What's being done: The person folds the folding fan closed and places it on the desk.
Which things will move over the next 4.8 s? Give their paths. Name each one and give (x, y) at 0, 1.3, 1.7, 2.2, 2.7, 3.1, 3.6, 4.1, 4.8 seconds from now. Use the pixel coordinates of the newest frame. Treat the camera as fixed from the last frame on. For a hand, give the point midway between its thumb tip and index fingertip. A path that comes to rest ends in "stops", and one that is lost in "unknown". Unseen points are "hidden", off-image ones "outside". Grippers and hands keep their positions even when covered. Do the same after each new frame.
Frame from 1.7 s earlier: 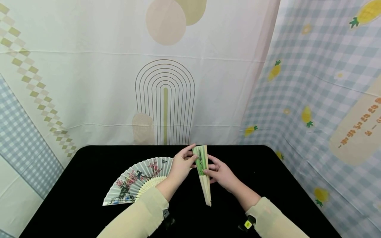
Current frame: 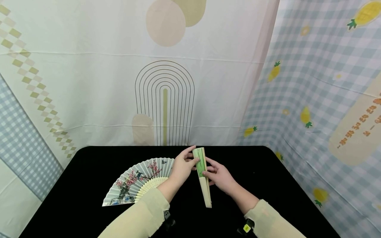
green folding fan: (204, 177) (202, 176) (200, 174) (202, 176) (204, 177) (207, 177) (211, 178) stops
left hand: (199, 151) (195, 151) (193, 149) (195, 151) (199, 152) (201, 153) (206, 154) (208, 157) (206, 160)
right hand: (204, 164) (204, 169) (204, 172) (205, 176) (208, 176) (210, 176) (214, 177) stops

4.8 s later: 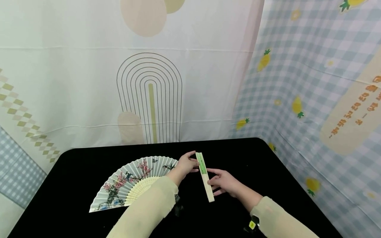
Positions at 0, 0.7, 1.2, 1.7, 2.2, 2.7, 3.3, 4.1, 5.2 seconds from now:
left hand: (198, 157) (198, 160) (199, 160) (199, 161) (199, 161) (199, 162) (191, 163) (161, 163) (130, 181)
right hand: (208, 175) (207, 176) (207, 176) (208, 177) (207, 177) (208, 173) (204, 166) (191, 163) (178, 168)

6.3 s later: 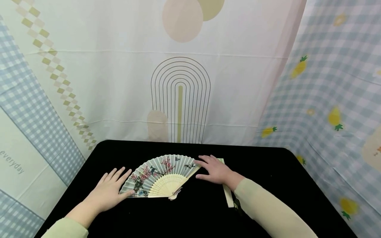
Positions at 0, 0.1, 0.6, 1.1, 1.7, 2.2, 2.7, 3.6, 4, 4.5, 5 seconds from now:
right hand: (197, 168) (197, 167) (196, 165) (196, 164) (196, 164) (197, 164) (197, 164) (197, 162) (197, 159) (197, 157) (196, 156)

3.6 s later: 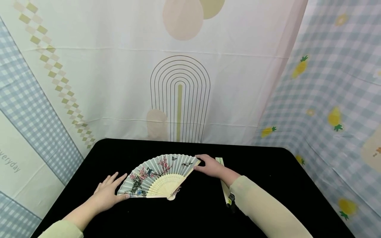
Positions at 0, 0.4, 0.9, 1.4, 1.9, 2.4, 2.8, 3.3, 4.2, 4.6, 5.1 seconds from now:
right hand: (196, 161) (196, 158) (196, 156) (196, 155) (196, 155) (196, 154) (197, 153) (197, 154) (200, 155) (204, 154) (204, 155)

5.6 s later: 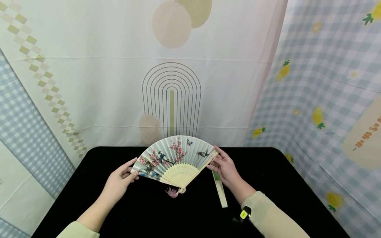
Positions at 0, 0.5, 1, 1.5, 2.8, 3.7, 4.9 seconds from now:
left hand: (139, 164) (143, 163) (145, 163) (146, 161) (148, 159) stops

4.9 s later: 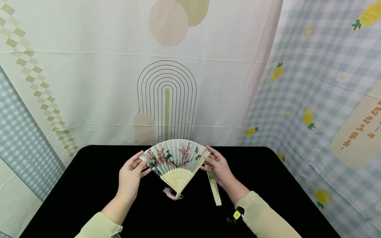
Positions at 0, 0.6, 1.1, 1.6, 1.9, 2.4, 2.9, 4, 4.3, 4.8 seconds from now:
floral folding fan with pink tassel: (176, 166) (177, 165) (177, 164) (178, 164) (178, 165) (178, 168) (178, 170) (178, 172) stops
left hand: (146, 156) (146, 156) (147, 155) (147, 156) (148, 156) (152, 156) (154, 157) (157, 157) (158, 156) (160, 156)
right hand: (207, 151) (207, 149) (205, 151) (206, 151) (206, 152) (205, 152) (203, 153) (199, 154) (197, 155) (196, 156)

